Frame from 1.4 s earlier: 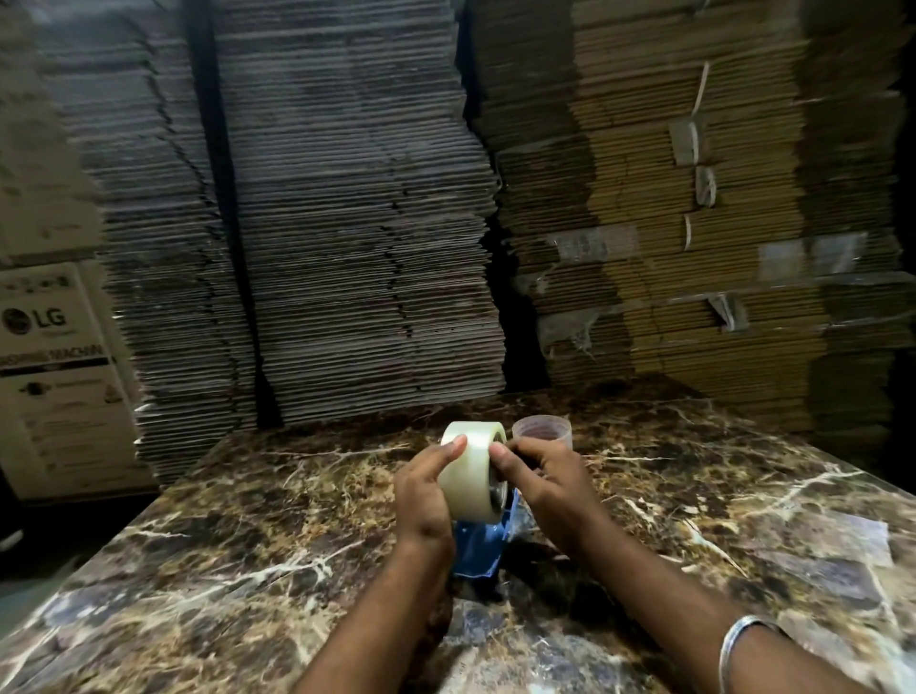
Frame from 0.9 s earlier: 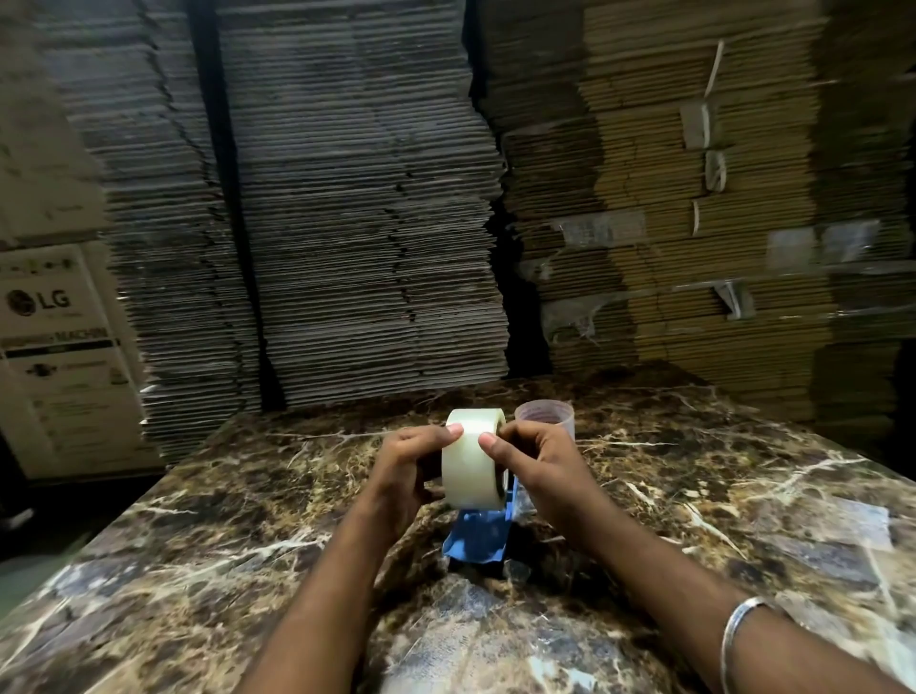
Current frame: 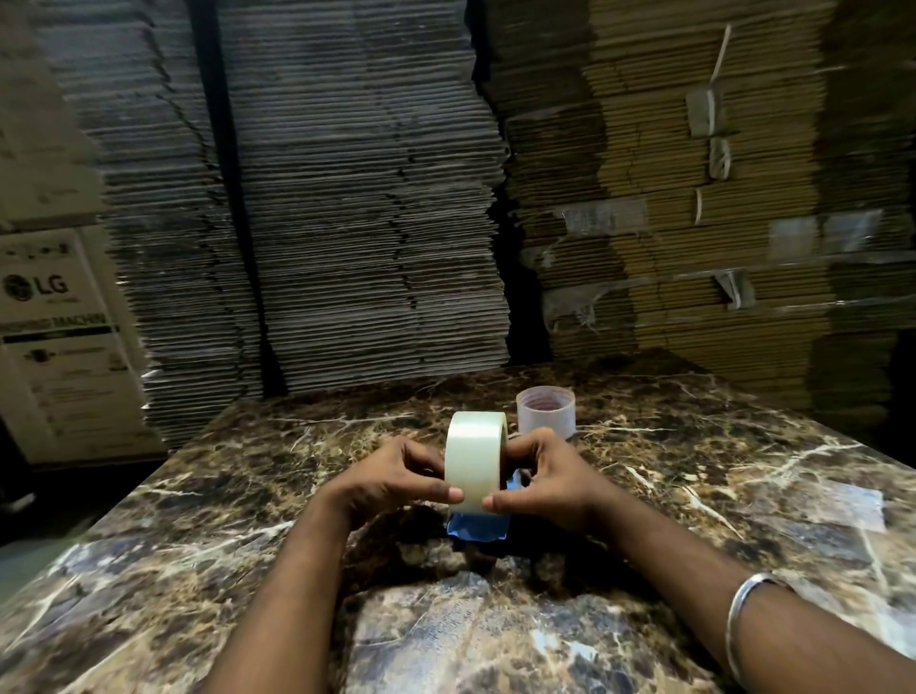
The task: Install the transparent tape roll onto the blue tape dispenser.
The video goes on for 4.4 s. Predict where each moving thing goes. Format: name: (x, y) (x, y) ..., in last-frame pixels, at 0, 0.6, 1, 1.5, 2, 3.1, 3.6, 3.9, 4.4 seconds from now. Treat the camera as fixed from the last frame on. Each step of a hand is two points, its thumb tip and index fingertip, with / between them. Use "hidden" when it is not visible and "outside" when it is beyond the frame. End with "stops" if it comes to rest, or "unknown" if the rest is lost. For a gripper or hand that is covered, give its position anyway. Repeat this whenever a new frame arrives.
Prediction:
transparent tape roll: (475, 461) (473, 471) (464, 463) (457, 475) (459, 476) stops
blue tape dispenser: (479, 522) (483, 522) (484, 507) (503, 503) (502, 515) stops
left hand: (457, 498)/(458, 486) (453, 466)/(471, 465) (452, 425)/(468, 452) (433, 433)/(453, 446) (438, 433)/(461, 449) (448, 439)/(467, 444) (449, 440)/(464, 446) (450, 438)/(467, 444) (455, 418)/(475, 446)
right hand: (487, 498)/(480, 474) (488, 524)/(491, 502) (453, 516)/(478, 504) (529, 412)/(525, 446) (495, 431)/(511, 458) (494, 442)/(497, 442) (500, 438)/(502, 432) (493, 426)/(504, 428) (512, 450)/(520, 433)

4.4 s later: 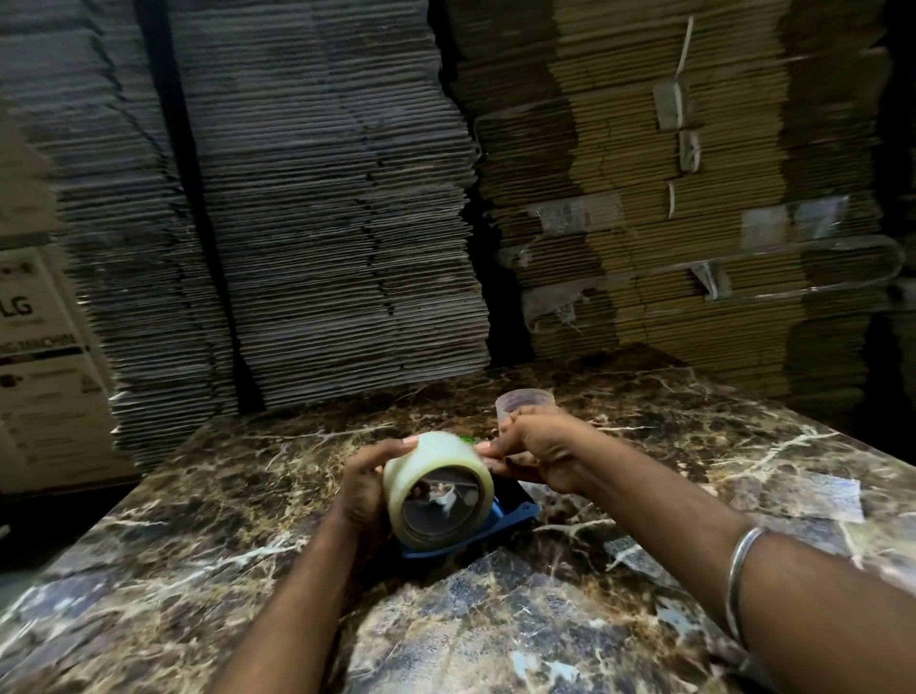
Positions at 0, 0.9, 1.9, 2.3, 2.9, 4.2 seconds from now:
left hand: (426, 432)/(449, 458) (404, 446)/(432, 455) (402, 447)/(419, 446) (397, 450)/(421, 455) (399, 449)/(424, 460) (382, 555)/(409, 501)
right hand: (489, 460)/(496, 442) (508, 464)/(525, 440) (531, 481)/(530, 463) (526, 484)/(533, 463) (519, 489)/(519, 468) (499, 530)/(490, 467)

